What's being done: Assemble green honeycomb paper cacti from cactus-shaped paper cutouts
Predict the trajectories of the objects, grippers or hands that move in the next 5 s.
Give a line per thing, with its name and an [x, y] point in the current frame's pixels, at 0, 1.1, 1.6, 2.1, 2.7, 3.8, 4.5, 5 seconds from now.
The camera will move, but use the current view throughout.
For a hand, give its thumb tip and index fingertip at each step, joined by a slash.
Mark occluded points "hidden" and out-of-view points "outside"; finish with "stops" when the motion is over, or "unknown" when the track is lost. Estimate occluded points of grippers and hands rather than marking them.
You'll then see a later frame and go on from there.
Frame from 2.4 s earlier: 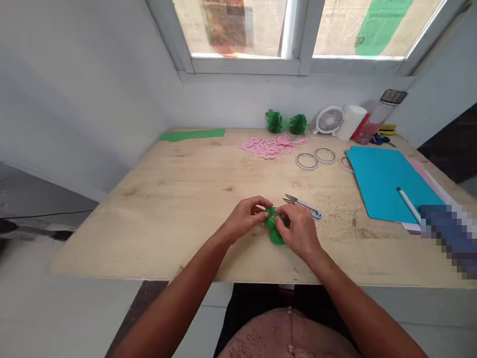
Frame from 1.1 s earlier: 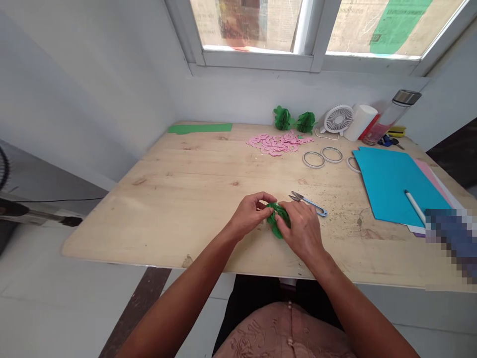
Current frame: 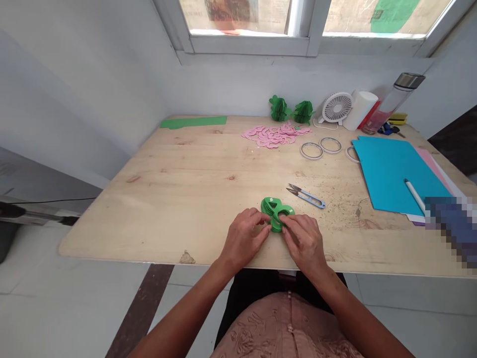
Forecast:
green layered paper cutout: [276, 213] [277, 210] [278, 205] [274, 204] [277, 201] [284, 200] [281, 201] [281, 206]
left hand: [268, 226]/[271, 225] [267, 220]/[273, 213] [279, 213]/[281, 208] [276, 208]/[278, 206] [278, 207]/[279, 203] [282, 208]/[287, 206] [281, 211]/[285, 212] [246, 217]/[246, 224]
right hand: [286, 229]/[278, 220] [287, 218]/[286, 204] [286, 221]/[283, 196] [281, 215]/[276, 190] [281, 213]/[276, 189] [287, 214]/[286, 190] [287, 216]/[285, 191] [289, 214]/[290, 190]

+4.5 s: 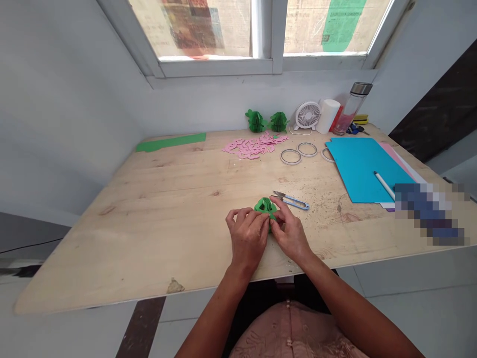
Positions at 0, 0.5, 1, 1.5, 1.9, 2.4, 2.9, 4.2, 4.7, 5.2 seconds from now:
green layered paper cutout: [266, 209] [267, 214] [266, 225] [268, 226] [270, 228] [271, 224] [271, 214] [271, 222] [272, 228] [271, 233]
left hand: [267, 218]/[271, 219] [233, 231]/[234, 238] [259, 212]/[261, 203] [263, 215]/[261, 209] [264, 213]/[265, 209] [267, 215]/[269, 213] [268, 215]/[273, 213] [250, 228]/[254, 235] [248, 226]/[250, 210] [260, 228]/[262, 215]
right hand: [274, 223]/[269, 199] [276, 220]/[274, 197] [278, 227]/[270, 203] [282, 224]/[268, 212] [272, 219]/[270, 219] [275, 218]/[270, 217] [275, 216]/[270, 219] [279, 215]/[275, 215] [274, 217]/[272, 219] [272, 222]/[267, 223]

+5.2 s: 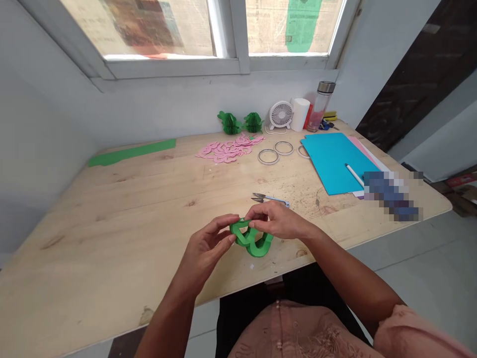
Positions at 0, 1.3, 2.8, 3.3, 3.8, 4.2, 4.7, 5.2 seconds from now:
left hand: [239, 235]/[240, 221] [245, 227]/[241, 221] [244, 231]/[239, 220] [246, 232]/[237, 222] stops

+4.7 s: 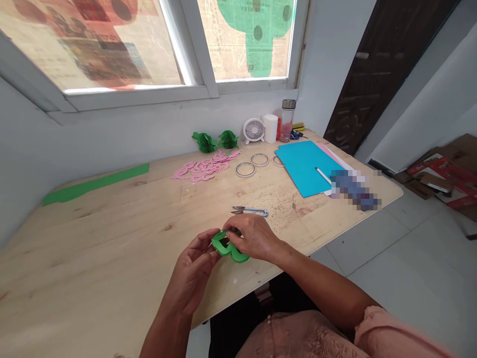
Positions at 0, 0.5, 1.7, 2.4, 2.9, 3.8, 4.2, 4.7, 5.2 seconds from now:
green layered paper cutout: [229, 247] [229, 249] [230, 241] [227, 239] [220, 238] [227, 240] [231, 238] [235, 240] [232, 248]
left hand: [221, 249]/[219, 232] [223, 247]/[220, 235] [224, 239]/[219, 234] [226, 238]/[225, 228] [223, 236]/[220, 227] [223, 239]/[229, 233] [222, 237]/[226, 238] [226, 237]/[230, 240] [226, 243]/[229, 244]
right hand: [229, 234]/[224, 234] [229, 238]/[223, 238] [232, 241]/[226, 235] [229, 234]/[230, 236] [226, 233]/[225, 238] [229, 232]/[231, 234] [239, 232]/[235, 221] [248, 239]/[243, 222] [237, 243]/[233, 239]

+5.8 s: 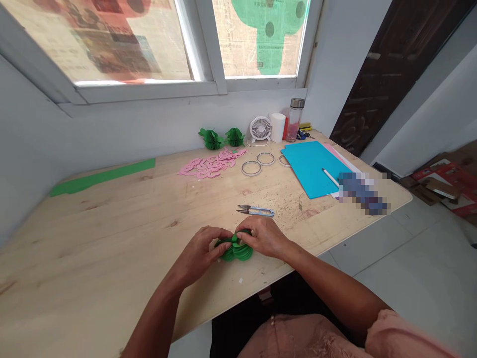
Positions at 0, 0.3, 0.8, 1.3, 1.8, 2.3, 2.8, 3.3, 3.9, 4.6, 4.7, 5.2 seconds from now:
green layered paper cutout: [236, 249] [225, 249] [223, 249] [237, 243] [247, 237] [245, 240] [245, 240] [246, 243] [248, 247] stops
left hand: [230, 244]/[233, 240] [219, 243]/[224, 241] [215, 244]/[221, 245] [228, 239]/[232, 238] [242, 230]/[245, 229] [241, 238]/[245, 236] [239, 249]/[242, 234] [234, 251]/[229, 232] [241, 252]/[243, 239] [242, 253]/[250, 248] stops
right hand: [240, 235]/[236, 237] [231, 243]/[226, 241] [234, 243]/[229, 239] [247, 237]/[240, 235] [255, 234]/[250, 230] [251, 236]/[249, 236] [254, 244]/[251, 242] [254, 232]/[249, 237] [256, 235]/[251, 234] [263, 231]/[256, 227] [263, 237]/[256, 234] [260, 248]/[256, 248]

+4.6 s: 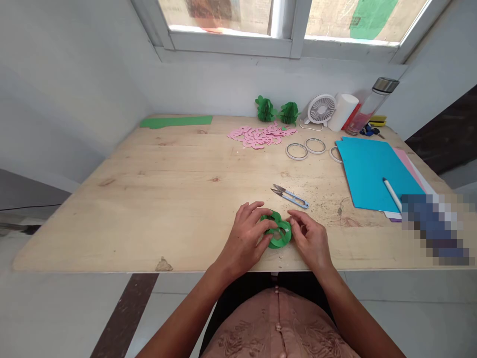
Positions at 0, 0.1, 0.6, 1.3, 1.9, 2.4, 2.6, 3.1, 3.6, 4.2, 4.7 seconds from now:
left hand: [268, 233]/[277, 232] [269, 232]/[278, 231] [270, 232]/[279, 230] [277, 228]/[282, 231] [276, 225]/[281, 230] [269, 233]/[274, 234] [278, 227]/[281, 230] [248, 240]/[254, 245] [276, 228]/[279, 232] [273, 230]/[275, 232] [257, 232]/[261, 240]
right hand: [294, 221]/[287, 214] [294, 227]/[287, 221] [287, 236]/[283, 235] [289, 234]/[280, 230] [288, 234]/[278, 229] [287, 233]/[278, 229] [288, 233]/[278, 227] [290, 231]/[282, 227] [288, 233]/[278, 229] [286, 233]/[277, 229] [289, 230]/[280, 227]

